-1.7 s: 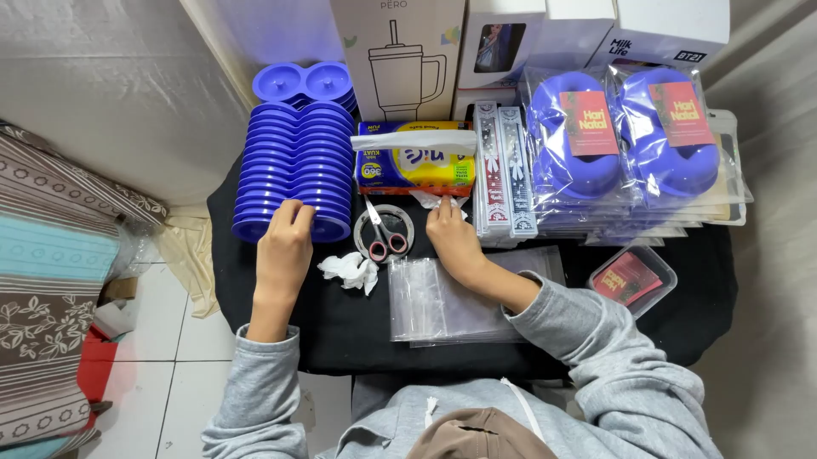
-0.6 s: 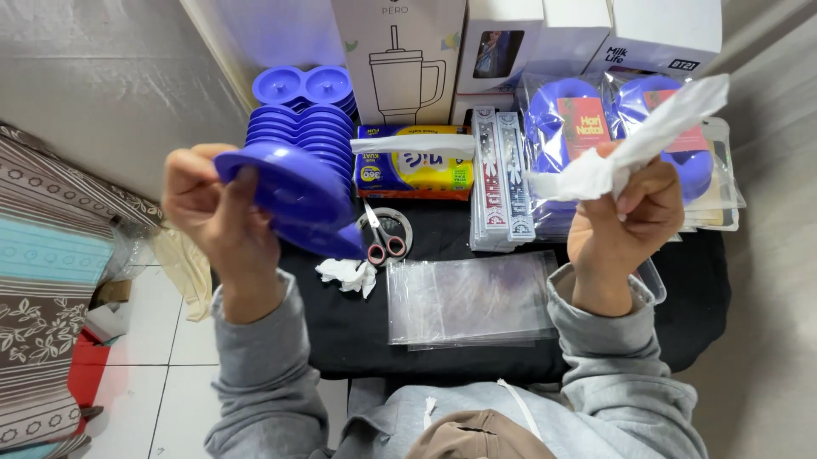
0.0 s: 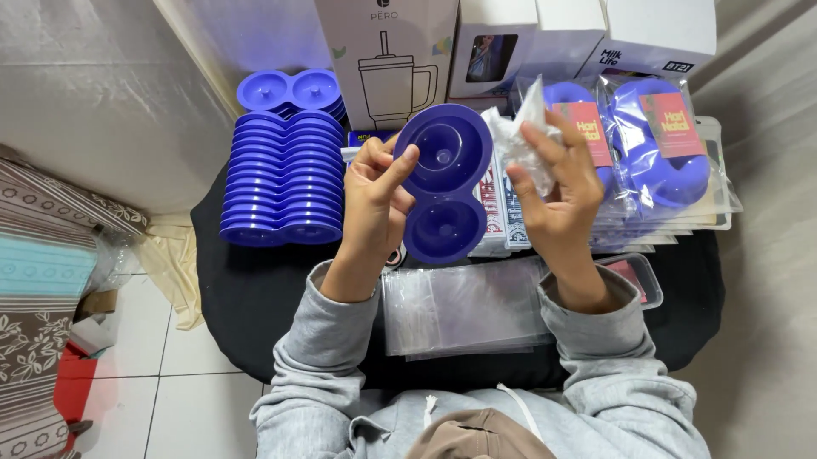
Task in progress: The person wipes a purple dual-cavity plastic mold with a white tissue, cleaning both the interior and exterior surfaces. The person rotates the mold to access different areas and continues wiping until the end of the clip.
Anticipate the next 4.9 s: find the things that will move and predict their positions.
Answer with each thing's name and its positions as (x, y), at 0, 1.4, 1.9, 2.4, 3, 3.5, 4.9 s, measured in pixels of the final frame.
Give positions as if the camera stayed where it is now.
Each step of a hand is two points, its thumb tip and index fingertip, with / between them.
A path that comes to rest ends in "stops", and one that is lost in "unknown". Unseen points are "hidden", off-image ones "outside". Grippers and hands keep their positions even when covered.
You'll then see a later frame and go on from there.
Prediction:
purple dual-cavity plastic mold: (443, 186) (430, 235) (438, 262) (440, 258) (415, 230) (431, 243) (440, 260)
white tissue: (523, 143) (429, 260) (461, 187) (529, 149) (498, 197) (453, 188) (471, 218)
left hand: (410, 145)/(388, 164) (392, 151)/(442, 154) (444, 179)/(479, 173) (441, 169)/(483, 182) (397, 151)/(440, 158) (419, 166)/(457, 168) (444, 177)/(477, 178)
right hand: (510, 165)/(526, 131) (443, 266)/(434, 277) (467, 218)/(445, 217) (546, 191)/(517, 180) (533, 204)/(515, 188) (465, 205)/(445, 180) (452, 241)/(434, 217)

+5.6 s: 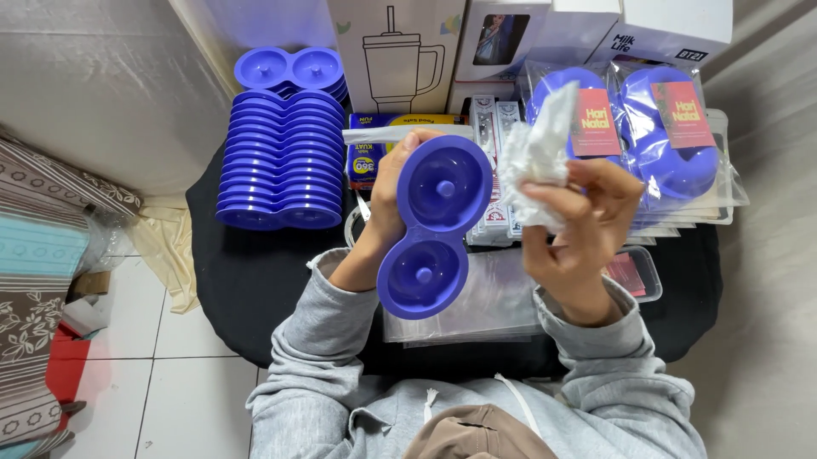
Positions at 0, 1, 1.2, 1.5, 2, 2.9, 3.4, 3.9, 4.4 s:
purple dual-cavity plastic mold: (434, 227) (434, 227) (445, 240) (434, 235) (429, 229) (436, 236) (439, 236) (430, 227) (438, 225)
white tissue: (536, 166) (509, 203) (477, 204) (441, 239) (578, 167) (471, 196) (515, 198) (442, 216) (502, 195)
left hand: (411, 136)/(456, 147) (403, 140)/(449, 145) (443, 152)/(479, 154) (435, 154)/(470, 159) (412, 136)/(458, 150) (410, 141)/(457, 147) (414, 145)/(463, 153) (400, 148)/(445, 144) (392, 150)/(441, 145)
right hand: (542, 200)/(530, 184) (504, 204)/(505, 201) (482, 198)/(479, 183) (441, 244)/(426, 222) (601, 178)/(592, 143) (487, 206)/(462, 197) (521, 195)/(510, 199) (449, 226)/(430, 210) (491, 207)/(513, 208)

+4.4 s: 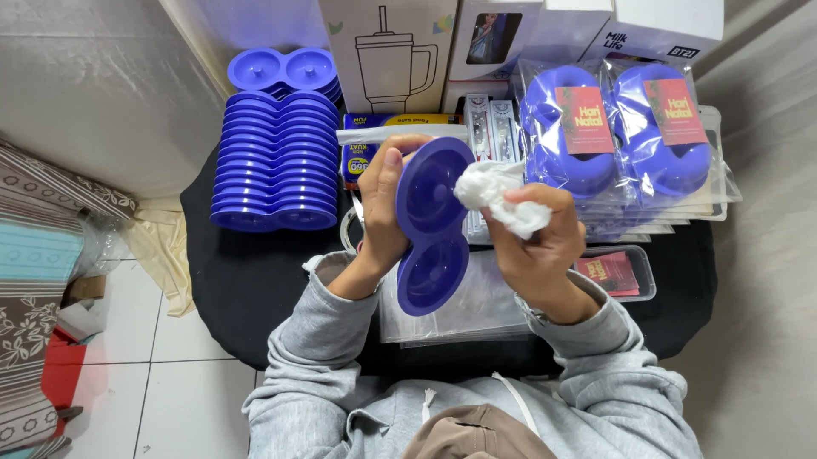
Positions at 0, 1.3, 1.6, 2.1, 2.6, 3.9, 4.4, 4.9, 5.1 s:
purple dual-cavity plastic mold: (434, 227) (432, 238) (429, 229) (438, 247) (425, 231) (423, 206) (442, 224) (404, 208) (410, 206)
white tissue: (498, 196) (450, 213) (449, 224) (483, 165) (489, 193) (420, 242) (447, 246) (477, 210) (488, 205)
left hand: (386, 153)/(436, 147) (410, 154)/(456, 153) (395, 146)/(438, 144) (427, 155)/(465, 162) (388, 143)/(440, 146) (365, 146)/(412, 132) (418, 156)/(458, 147) (347, 130)/(396, 123) (349, 133)/(399, 125)
right hand: (487, 208)/(508, 208) (471, 220)/(439, 213) (465, 231)/(442, 230) (478, 185)/(476, 197) (510, 210)/(477, 201) (403, 277)/(401, 283) (446, 255)/(443, 244) (497, 202)/(490, 207) (501, 194)/(491, 184)

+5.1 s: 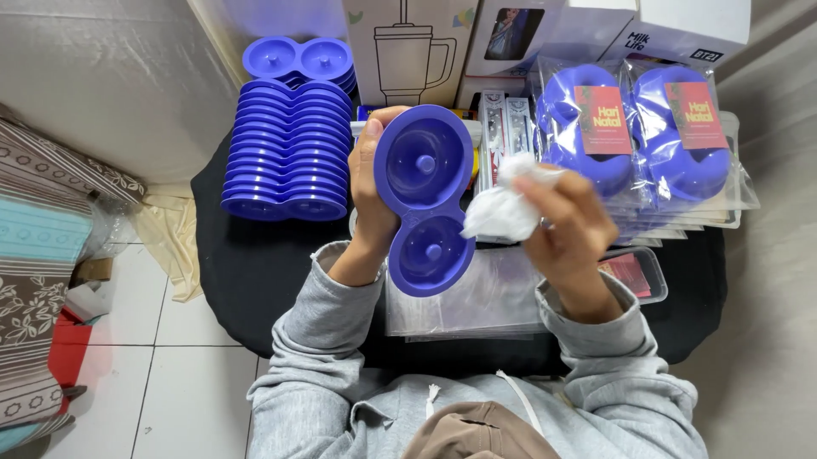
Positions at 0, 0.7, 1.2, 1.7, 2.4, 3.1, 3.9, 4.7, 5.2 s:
purple dual-cavity plastic mold: (428, 201) (413, 192) (394, 186) (374, 172) (403, 181) (403, 180) (406, 186) (395, 182) (399, 183)
white tissue: (507, 204) (463, 203) (492, 202) (426, 268) (428, 274) (437, 201) (410, 281) (487, 210) (493, 218)
left hand: (370, 124)/(421, 118) (337, 129)/(389, 113) (311, 128)/(362, 109) (304, 137)/(346, 104) (345, 132)/(395, 112) (327, 135)/(373, 107) (321, 135)/(372, 111) (317, 130)/(363, 107) (314, 132)/(360, 111)
right hand: (521, 193)/(511, 182) (454, 221)/(461, 230) (508, 207)/(494, 204) (441, 282)/(428, 285) (445, 291)/(427, 299) (433, 238)/(420, 202) (419, 312)/(403, 316) (509, 211)/(475, 213) (519, 239)/(488, 223)

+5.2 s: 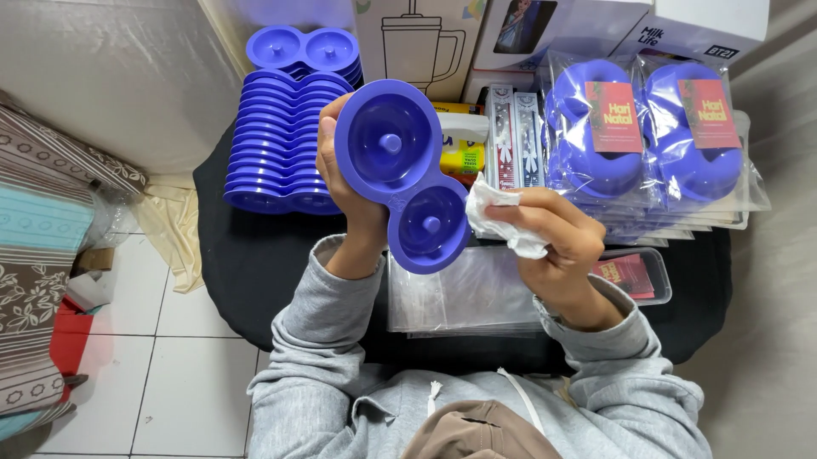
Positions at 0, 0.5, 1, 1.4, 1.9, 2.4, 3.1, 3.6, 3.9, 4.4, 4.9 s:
purple dual-cavity plastic mold: (406, 179) (407, 179) (359, 151) (400, 173) (401, 166) (394, 161) (378, 162) (399, 171) (419, 181) (424, 186) (429, 184)
white tissue: (500, 217) (484, 213) (407, 293) (498, 198) (438, 252) (412, 331) (505, 192) (438, 214) (448, 250) (492, 210) (489, 229)
left hand: (320, 125)/(368, 105) (323, 129)/(369, 101) (295, 122)/(336, 93) (317, 125)/(355, 96) (318, 131)/(355, 100) (324, 124)/(367, 97) (346, 121)/(390, 99) (321, 130)/(362, 95) (340, 142)/(385, 112) (345, 135)/(392, 114) (356, 130)/(402, 110)
right hand: (527, 239)/(495, 221) (500, 228)/(475, 220) (416, 306)/(405, 297) (517, 228)/(489, 197) (446, 253)/(428, 239) (413, 331)/(400, 334) (499, 199)/(498, 178) (429, 225)/(416, 202) (428, 260)/(424, 221) (491, 212)/(477, 203) (481, 239)/(468, 230)

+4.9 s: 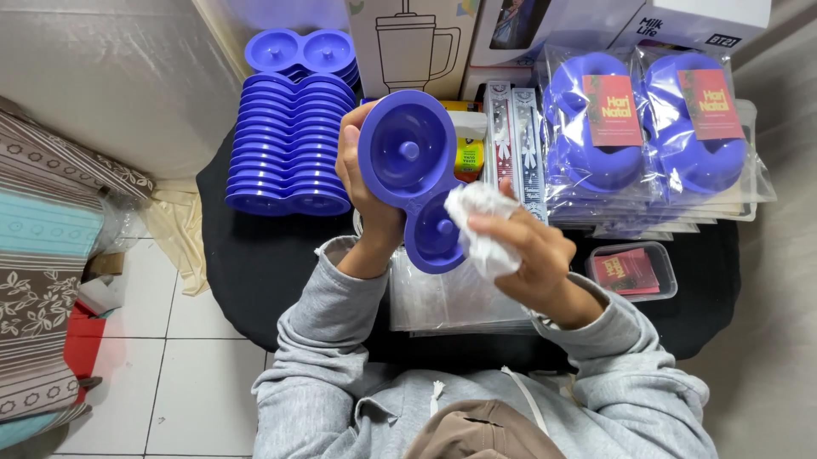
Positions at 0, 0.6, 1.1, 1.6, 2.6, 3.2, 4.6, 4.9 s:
purple dual-cavity plastic mold: (421, 184) (382, 169) (375, 165) (430, 193) (379, 173) (403, 178) (377, 167) (417, 186)
white tissue: (483, 227) (482, 258) (449, 230) (456, 208) (477, 253) (445, 201) (479, 192) (443, 191)
left hand: (346, 132)/(392, 110) (317, 112)/(366, 93) (314, 99)/(360, 83) (375, 122)/(419, 107) (312, 104)/(360, 87) (333, 127)/(378, 105) (306, 114)/(353, 95) (342, 130)/(388, 111)
right hand: (475, 237)/(461, 229) (486, 276)/(471, 254) (468, 263)/(454, 267) (463, 215)/(438, 208) (475, 254)/(479, 248) (451, 197)/(435, 201) (504, 196)/(480, 182) (459, 196)/(428, 196)

